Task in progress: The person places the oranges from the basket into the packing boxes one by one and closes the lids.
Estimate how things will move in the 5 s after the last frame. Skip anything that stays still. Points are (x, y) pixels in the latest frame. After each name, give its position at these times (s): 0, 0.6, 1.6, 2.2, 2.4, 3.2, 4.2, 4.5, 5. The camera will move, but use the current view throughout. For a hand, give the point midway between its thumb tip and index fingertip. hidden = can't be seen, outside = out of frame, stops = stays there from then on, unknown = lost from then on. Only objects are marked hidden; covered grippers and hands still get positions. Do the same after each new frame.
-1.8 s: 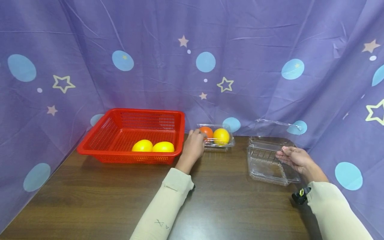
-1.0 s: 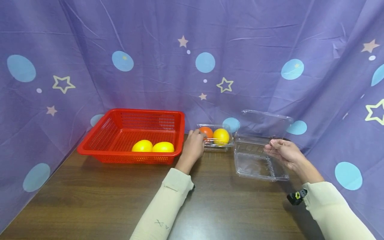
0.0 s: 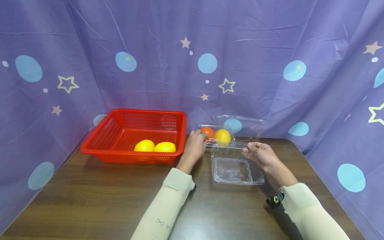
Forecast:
clear plastic clamshell box: (237, 153) (231, 153) (223, 153) (221, 154) stops
yellow orange: (165, 149) (165, 149) (165, 149) (165, 149) (166, 148) (170, 148) (170, 147) (169, 146) (170, 137)
left hand: (202, 140) (200, 134) (195, 125) (180, 129) (174, 131) (169, 146) (169, 148) (170, 147) (170, 138)
right hand: (242, 146) (237, 147) (230, 147) (229, 148) stops

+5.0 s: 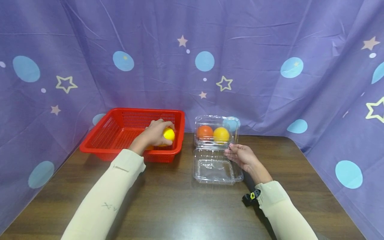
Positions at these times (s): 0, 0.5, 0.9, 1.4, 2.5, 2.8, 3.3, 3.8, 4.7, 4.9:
yellow orange: (167, 135) (172, 129) (183, 131) (195, 140) (216, 166) (214, 165) (212, 165) (212, 162) stops
left hand: (168, 136) (175, 131) (186, 132) (198, 142) (217, 169) (216, 169) (215, 167) (216, 163) (196, 145) (187, 140)

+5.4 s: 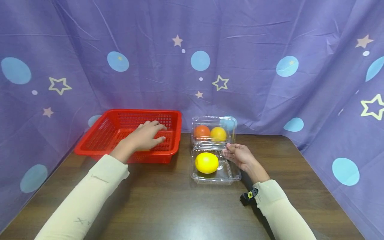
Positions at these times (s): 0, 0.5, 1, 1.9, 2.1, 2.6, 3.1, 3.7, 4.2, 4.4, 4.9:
yellow orange: (139, 147) (139, 147) (145, 145) (149, 137) (150, 135) (160, 128) (178, 129) (205, 138) (227, 151) (231, 157) (231, 160)
left hand: (162, 135) (149, 141) (144, 147) (150, 140) (152, 137) (162, 130) (180, 130) (208, 139) (228, 152) (232, 157) (232, 159)

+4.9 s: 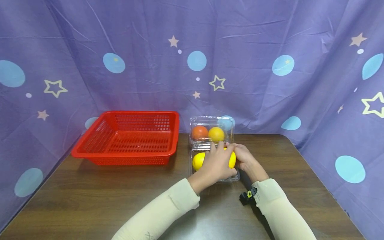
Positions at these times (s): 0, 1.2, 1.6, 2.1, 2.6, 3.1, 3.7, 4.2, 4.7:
yellow orange: (229, 159) (228, 164) (228, 165) (227, 166) (224, 168) stops
left hand: (230, 158) (232, 163) (228, 165) (228, 165) (223, 155) (209, 135) (194, 118) stops

